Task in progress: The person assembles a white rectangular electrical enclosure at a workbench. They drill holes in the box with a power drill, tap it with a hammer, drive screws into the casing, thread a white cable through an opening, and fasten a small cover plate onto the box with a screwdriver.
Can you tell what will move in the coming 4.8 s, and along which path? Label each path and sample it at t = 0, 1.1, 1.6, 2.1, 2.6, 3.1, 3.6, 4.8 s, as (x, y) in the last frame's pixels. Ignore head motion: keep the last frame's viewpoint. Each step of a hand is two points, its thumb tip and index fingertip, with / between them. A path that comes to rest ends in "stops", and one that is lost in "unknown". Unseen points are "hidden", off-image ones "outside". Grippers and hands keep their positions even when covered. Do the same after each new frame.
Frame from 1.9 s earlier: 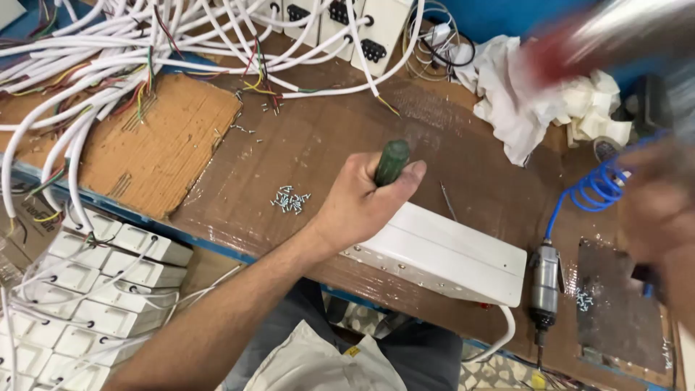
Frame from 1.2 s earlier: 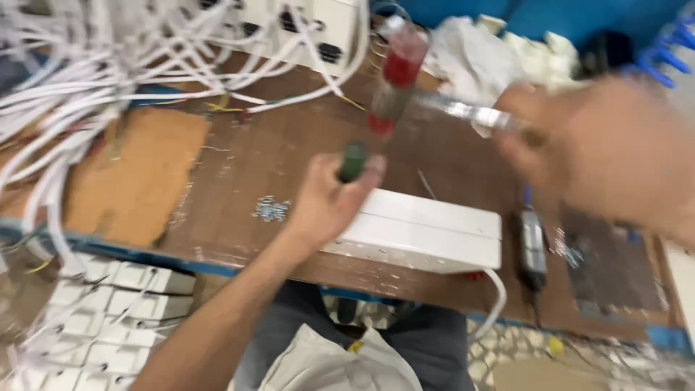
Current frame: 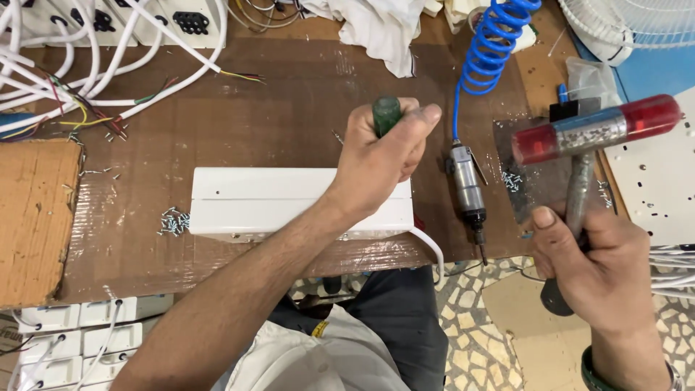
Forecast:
white rectangular enclosure: (299, 201) (299, 201) (299, 201) (299, 201) (299, 201) (311, 211) (307, 211) (324, 211)
green-handled screwdriver: (386, 122) (436, 158) (433, 156) (461, 130) (237, 65) (202, 132) stops
red-faced mallet: (578, 201) (683, 155) outside (475, 186) (420, 166) stops
left hand: (426, 116)/(401, 152) (472, 162)/(435, 185) (477, 158)/(441, 189) (496, 138)/(454, 165) (249, 76)/(238, 67) (316, 226)/(317, 157) (368, 248)/(321, 178) (152, 258)/(149, 255)
right hand: (541, 219)/(535, 229) (651, 217)/(668, 215) (582, 171)/(615, 185) (480, 199)/(475, 183) (438, 198)/(419, 157) (430, 205)/(388, 175) (423, 205)/(389, 177) (387, 244)/(381, 178)

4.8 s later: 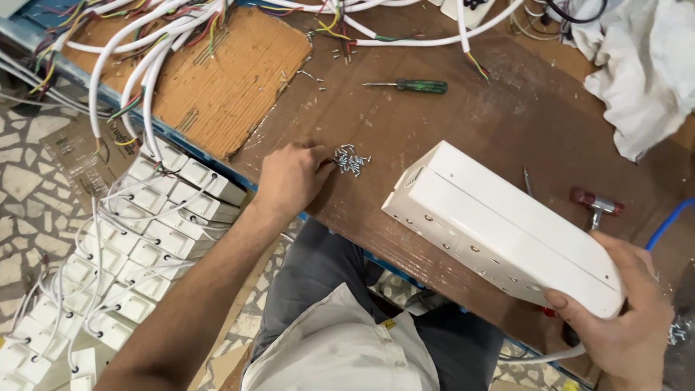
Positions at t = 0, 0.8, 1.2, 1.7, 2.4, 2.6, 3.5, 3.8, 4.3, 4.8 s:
white rectangular enclosure: (505, 230) (508, 229) (523, 229) (504, 217) (504, 217) (504, 217) (504, 217) (504, 217) (504, 217) (510, 225)
silver pneumatic screwdriver: (678, 306) (678, 306) (678, 306) (658, 303) outside outside outside outside outside outside
small silver screw: hidden hidden (474, 191) (517, 252) (576, 336) (569, 325) (604, 344) (691, 290) (680, 284) outside
left hand: (326, 166)/(324, 161) (329, 156)/(326, 147) (460, 198)/(470, 184) (532, 290)/(558, 282) (560, 338)/(573, 326) (556, 328)/(568, 318) (592, 351)/(631, 337) (638, 292)/outside (620, 276)/(685, 242) (592, 317)/(609, 253)
right hand: (547, 302)/(593, 241) (543, 299)/(594, 237) (604, 323)/(674, 272) (626, 304)/(684, 312) outside outside outside outside outside outside

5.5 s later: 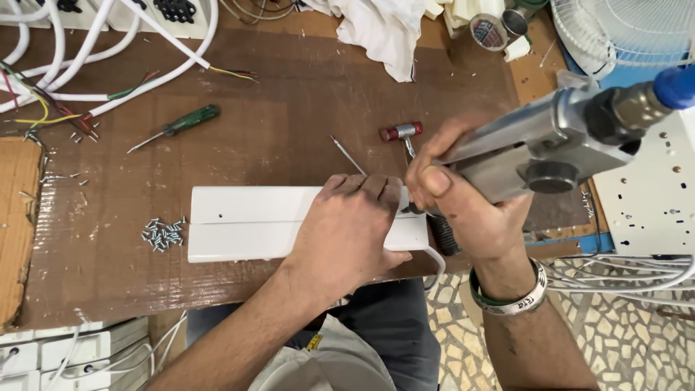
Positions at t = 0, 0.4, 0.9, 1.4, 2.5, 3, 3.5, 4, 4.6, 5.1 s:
white rectangular enclosure: (304, 223) (306, 221) (246, 266) (246, 266) (246, 266) (246, 266) (246, 266) (246, 266) (277, 227) (259, 222)
silver pneumatic screwdriver: (521, 152) (538, 150) (466, 159) (408, 209) (406, 209) (355, 279) (337, 292) (316, 221) (283, 132) (239, 120)
small silver screw: hidden hidden hidden hidden hidden (230, 290) (230, 290) (180, 282) (165, 223) (136, 214)
left hand: (407, 249)/(384, 197) (408, 249)/(385, 199) (337, 265)/(329, 230) (138, 239)/(144, 234) (140, 265)/(138, 242) (217, 305)/(227, 282) (222, 304)/(227, 283) (222, 268)/(184, 224) (278, 253)/(207, 184) (250, 221)/(209, 183)
right hand: (423, 174)/(440, 149) (437, 170)/(453, 146) (492, 99)/(481, 82) (417, 167)/(402, 160) (410, 171)/(392, 163) (409, 234)/(369, 177) (381, 259)/(351, 201) (341, 160)/(295, 97) (303, 59)/(287, 39) (208, 113)/(205, 69)

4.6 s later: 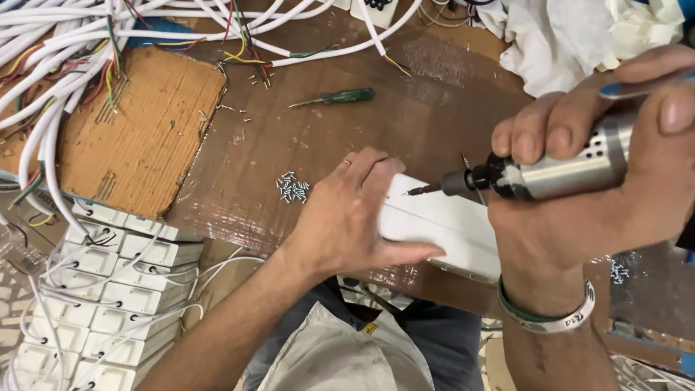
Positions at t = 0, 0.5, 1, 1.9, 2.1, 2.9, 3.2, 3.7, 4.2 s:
white rectangular enclosure: (456, 228) (443, 217) (465, 236) (466, 260) (464, 260) (479, 266) (473, 263) (464, 267) (447, 285)
silver pneumatic screwdriver: (592, 161) (550, 137) (548, 105) (500, 120) (503, 117) outside (595, 229) (583, 240) (583, 240)
small silver screw: hidden hidden hidden hidden hidden (570, 294) (560, 290) (536, 295) (517, 361)
small silver screw: (405, 194) (384, 178) (392, 193) (394, 219) (392, 219) (386, 220) (381, 226) (363, 239) (349, 294)
left hand: (440, 250)/(398, 166) (427, 213)/(402, 166) (426, 216)/(405, 163) (418, 217)/(401, 176) (420, 218)/(400, 175) (412, 234)/(406, 193) (405, 232)/(396, 193) (390, 240)/(380, 205) (328, 247)/(355, 230)
right hand: (678, 109)/(642, 82) (499, 117)/(522, 81) (421, 125)/(446, 92) (396, 146)/(425, 123) (398, 147)/(426, 119) (674, 170)/(689, 172) (578, 239)/(612, 224) (643, 332)/(669, 300) (579, 284)/(577, 270)

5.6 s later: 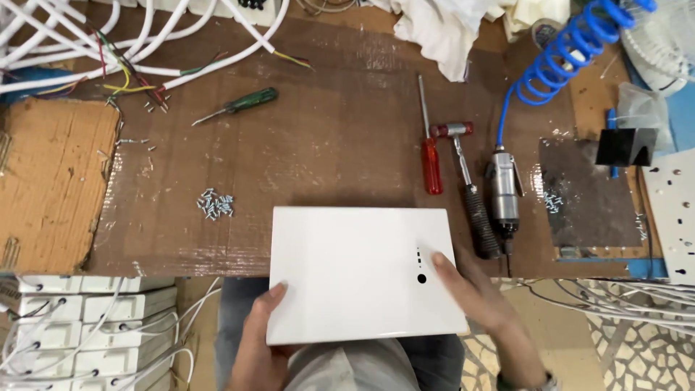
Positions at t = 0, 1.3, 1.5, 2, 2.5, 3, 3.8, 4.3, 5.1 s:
white rectangular enclosure: (364, 274) (371, 222) (364, 218) (325, 239) (301, 246) (307, 244) (393, 227) (396, 224) (399, 223)
red-faced mallet: (469, 187) (469, 187) (469, 187) (497, 123) (287, 153) (264, 131) (522, 322) (481, 320) (534, 250)
left hand: (273, 292)/(291, 289) (329, 247)/(275, 170) (319, 246)/(270, 172) (312, 251)/(253, 183) (314, 248)/(277, 179) (319, 249)/(274, 177) (472, 256)/(435, 177) (470, 257)/(434, 178) (477, 254)/(436, 179)
right hand: (432, 254)/(450, 237) (468, 266)/(470, 205) (472, 238)/(470, 198) (494, 148)/(491, 113) (359, 131)/(287, 131) (319, 128)/(263, 116) (513, 324)/(487, 342) (459, 313)/(460, 317) (513, 256)/(513, 258)

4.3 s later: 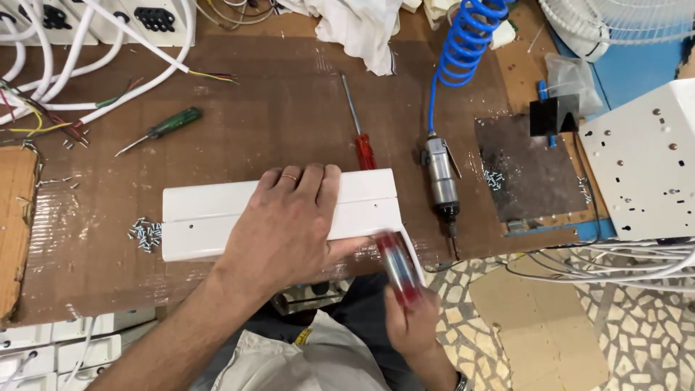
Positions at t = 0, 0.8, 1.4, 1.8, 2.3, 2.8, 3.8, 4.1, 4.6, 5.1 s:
white rectangular enclosure: (282, 215) (280, 214) (265, 216) (280, 232) (286, 220) (290, 216) stops
green-handled screwdriver: (162, 129) (162, 129) (162, 129) (162, 129) (185, 41) (381, 129) (407, 150) (416, 152) (420, 154) (427, 157)
red-faced mallet: (409, 299) (445, 221) (392, 159) (392, 159) (392, 159) (392, 159) (421, 176) (686, 92) (611, 71) (571, 113)
left hand: (372, 237)/(324, 165) (375, 233)/(323, 166) (366, 236)/(326, 172) (279, 168)/(271, 137) (205, 73)/(212, 62) (424, 125)/(390, 159) (452, 148)/(418, 188) (452, 160)/(421, 191) (449, 165)/(414, 189) (453, 169)/(428, 192)
right hand: (390, 296)/(392, 299) (427, 230)/(429, 233) (402, 183)/(372, 158) (411, 186)/(380, 169) (421, 187)/(386, 167) (421, 181)/(384, 168) (414, 185)/(422, 179) (579, 103)/(632, 107) (657, 66)/(647, 52) (621, 102)/(624, 88)

